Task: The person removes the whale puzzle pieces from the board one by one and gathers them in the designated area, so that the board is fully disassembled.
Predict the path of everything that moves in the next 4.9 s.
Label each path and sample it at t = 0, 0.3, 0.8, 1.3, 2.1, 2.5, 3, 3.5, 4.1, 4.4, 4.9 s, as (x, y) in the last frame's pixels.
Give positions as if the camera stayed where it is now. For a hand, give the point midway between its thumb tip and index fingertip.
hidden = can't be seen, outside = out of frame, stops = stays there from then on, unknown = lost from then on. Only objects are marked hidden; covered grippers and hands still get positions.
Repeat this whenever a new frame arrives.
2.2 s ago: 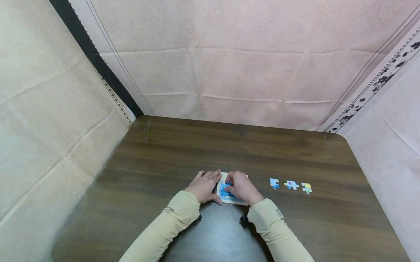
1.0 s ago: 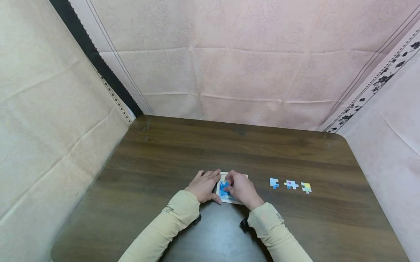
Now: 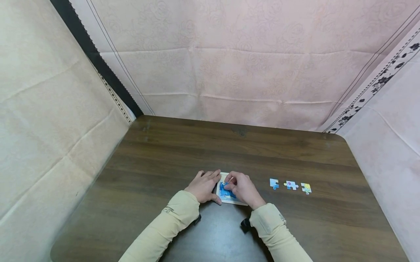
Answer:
blue whale-head puzzle piece with a pale edge: (224, 186) (224, 186) (224, 185) (246, 184) (275, 196) stops
right hand: (224, 185) (224, 185) (224, 184) (246, 183) (277, 196) (276, 196) (276, 196) (276, 196) (274, 193) (256, 185) (232, 187)

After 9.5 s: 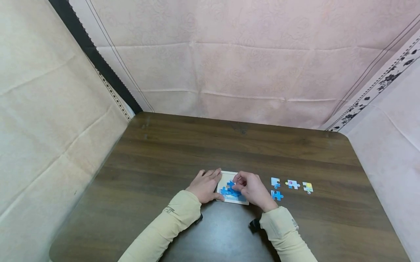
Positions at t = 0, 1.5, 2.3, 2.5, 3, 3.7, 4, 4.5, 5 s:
blue whale-body puzzle piece: (232, 186) (291, 191) (294, 197) stops
right hand: (232, 186) (293, 190) (298, 197) (296, 197) (299, 198) (297, 198) (298, 198) (295, 195) (271, 181)

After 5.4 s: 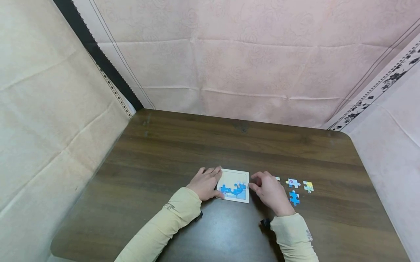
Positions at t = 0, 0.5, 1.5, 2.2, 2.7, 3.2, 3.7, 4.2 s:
right hand: (250, 183) (244, 187) (243, 188) (242, 189) stops

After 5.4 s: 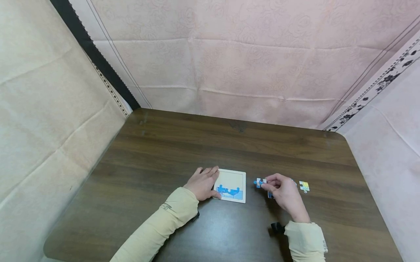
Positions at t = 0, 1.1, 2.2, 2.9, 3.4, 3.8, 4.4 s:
blue and white whale-tail puzzle piece: (261, 183) (302, 195) stops
right hand: (263, 183) (306, 195) (309, 199) (307, 198) (308, 198) (308, 198) (303, 187)

